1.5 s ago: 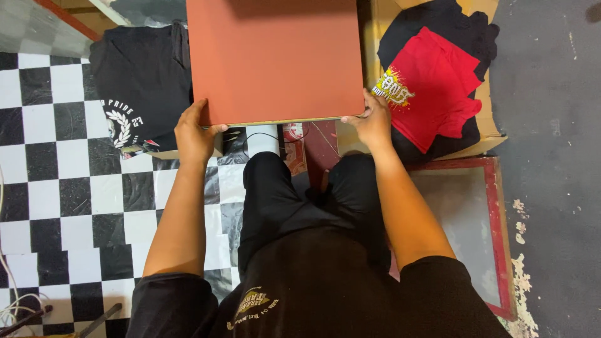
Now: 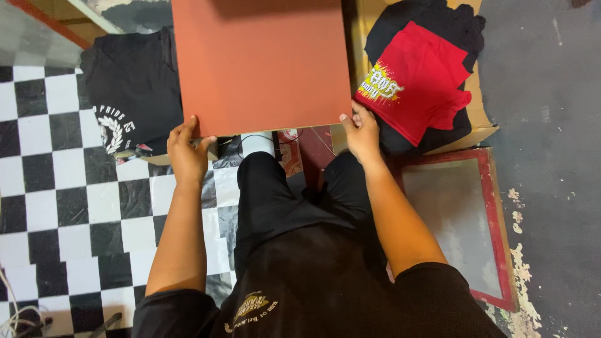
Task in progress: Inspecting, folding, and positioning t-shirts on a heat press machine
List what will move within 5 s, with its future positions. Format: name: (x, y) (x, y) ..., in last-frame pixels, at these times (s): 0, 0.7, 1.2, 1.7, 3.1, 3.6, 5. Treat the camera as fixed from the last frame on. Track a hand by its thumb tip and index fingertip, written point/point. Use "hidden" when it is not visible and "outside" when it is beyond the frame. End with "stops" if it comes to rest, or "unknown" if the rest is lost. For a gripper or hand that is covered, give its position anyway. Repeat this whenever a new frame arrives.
red printed t-shirt: (415, 83) (417, 77) (436, 57) (367, 156) (308, 170) (330, 169) hidden
left hand: (216, 138)/(194, 117) (242, 136)/(244, 127) (293, 138)/(300, 131) (381, 169)/(368, 131) (264, 139)/(256, 155) (298, 159)/(298, 154) unknown
right hand: (340, 116)/(349, 102) (365, 113)/(375, 103) (439, 75)/(442, 73) (379, 118)/(390, 115) (360, 150)/(372, 137) (351, 136)/(354, 126) (249, 4)/(261, 9)

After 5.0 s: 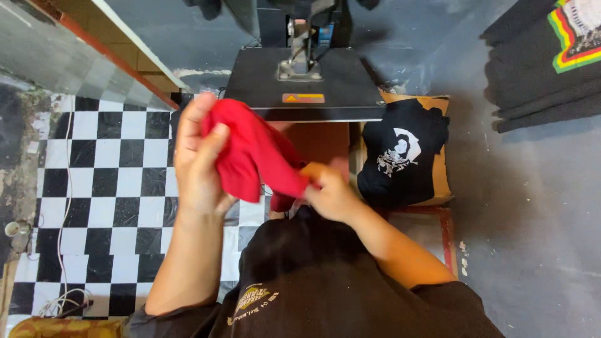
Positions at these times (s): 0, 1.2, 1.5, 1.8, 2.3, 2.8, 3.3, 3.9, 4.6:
red printed t-shirt: (254, 150) (243, 175) (240, 171) (267, 178) (287, 179) (276, 180) (270, 180) (266, 176) (352, 182)
left hand: (220, 127)/(209, 99) (171, 131)/(178, 132) (161, 131)/(172, 132) (188, 147)/(198, 140) (233, 161)/(236, 155) (220, 156)/(226, 156) (214, 154)/(216, 148) (203, 142)/(210, 144) (260, 161)/(264, 169)
right hand: (295, 187)/(298, 187) (301, 183)/(303, 159) (318, 191)/(322, 177) (335, 177)/(337, 173) (340, 167)/(337, 163) (337, 161)/(334, 153) (334, 168)/(334, 154) (346, 171)/(348, 166) (453, 156)/(451, 151)

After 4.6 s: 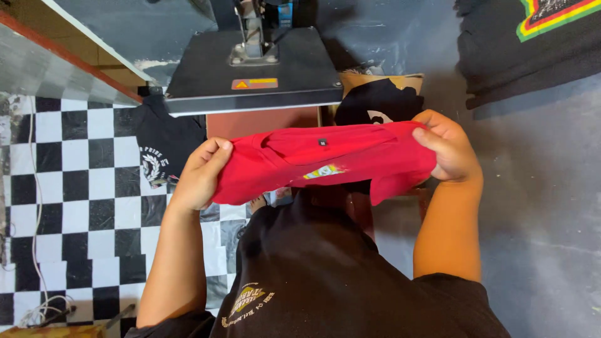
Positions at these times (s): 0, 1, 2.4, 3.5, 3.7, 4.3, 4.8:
red printed t-shirt: (317, 162) (300, 166) (311, 184) (310, 171) (309, 169) (298, 166) (297, 165)
left hand: (224, 145)/(229, 152) (229, 164)/(225, 164) (328, 203)/(319, 190) (235, 163)/(238, 158) (250, 181)/(237, 165) (235, 168)/(224, 165) (224, 169)/(211, 167)
right hand: (416, 131)/(414, 127) (369, 144)/(372, 133) (339, 140)/(331, 133) (360, 136)/(358, 131) (369, 127)/(367, 120) (366, 137)/(360, 131) (363, 131)/(364, 128)

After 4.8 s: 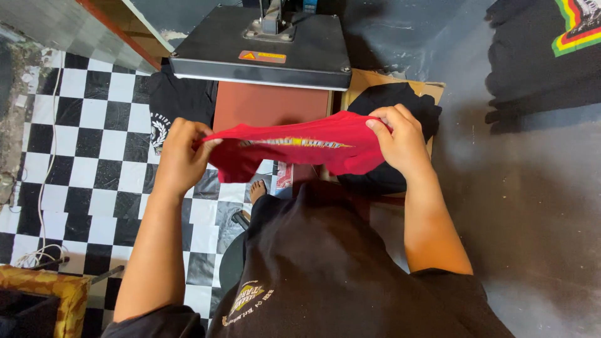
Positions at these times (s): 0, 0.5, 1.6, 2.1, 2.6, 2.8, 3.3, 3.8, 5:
red printed t-shirt: (296, 147) (281, 144) (269, 141) (225, 126) (220, 109) (214, 120) (214, 120) (222, 118) (195, 110)
left hand: (222, 141)/(210, 137) (197, 128)/(190, 125) (178, 132)/(182, 136) (141, 95)/(135, 95) (146, 87)/(147, 87) (200, 123)/(207, 113) (171, 108)/(179, 104) (163, 126)/(166, 115) (102, 73)/(110, 71)
right hand: (368, 122)/(370, 119) (365, 126)/(368, 128) (349, 125)/(348, 127) (318, 109)/(321, 110) (303, 115)/(304, 105) (211, 119)/(202, 89) (232, 107)/(234, 104) (249, 96)/(251, 95) (289, 130)/(289, 119)

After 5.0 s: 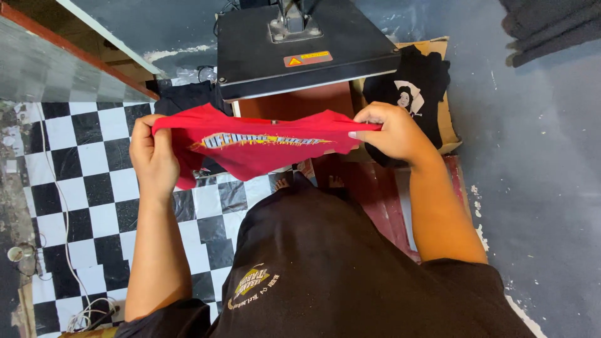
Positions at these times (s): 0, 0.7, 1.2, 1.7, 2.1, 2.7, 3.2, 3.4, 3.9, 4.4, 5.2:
red printed t-shirt: (263, 143) (268, 146) (282, 143) (296, 156) (288, 153) (285, 153) (286, 146) (282, 153) (312, 157) (325, 152) (320, 139)
left hand: (164, 129)/(171, 124) (170, 141)/(169, 137) (209, 162)/(199, 149) (295, 147)/(296, 143) (260, 136)/(257, 135) (248, 143)/(244, 139) (226, 156)/(217, 135) (211, 164)/(205, 153) (232, 168)/(225, 161) (249, 173)/(234, 166) (233, 144)/(230, 143)
right hand: (355, 139)/(352, 128) (361, 133)/(360, 124) (362, 132)/(360, 128) (314, 154)/(312, 148) (337, 156)/(340, 146) (353, 154)/(354, 144) (348, 124)/(346, 116) (372, 142)/(367, 134) (389, 144)/(390, 145) (412, 145)/(413, 138) (412, 125)/(419, 123)

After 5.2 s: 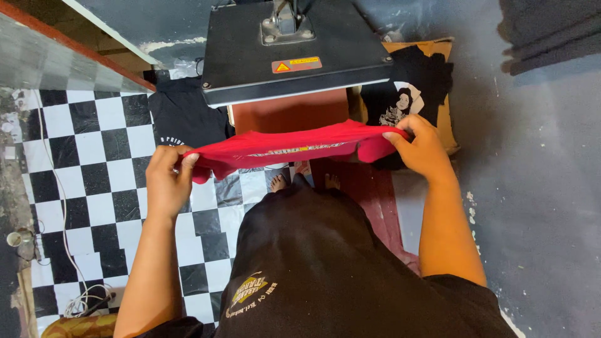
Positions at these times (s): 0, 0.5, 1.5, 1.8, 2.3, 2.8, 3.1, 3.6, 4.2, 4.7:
red printed t-shirt: (293, 148) (290, 149) (290, 162) (288, 166) (285, 136) (284, 145) (285, 137) (289, 152) (288, 162) (285, 163)
left hand: (197, 156)/(193, 155) (193, 149)/(190, 150) (204, 179)/(207, 173) (198, 146)/(198, 151) (237, 188)/(233, 184) (241, 177)/(213, 171) (235, 178)/(234, 178) (230, 174)/(232, 175) (218, 182)/(214, 172) (216, 186)/(214, 176)
right hand: (388, 136)/(396, 134) (384, 138)/(388, 137) (381, 165)/(382, 158) (379, 139)/(381, 137) (335, 178)/(337, 170) (330, 163)/(350, 147) (342, 156)/(350, 154) (345, 159)/(346, 157) (366, 152)/(356, 151) (353, 159)/(355, 150)

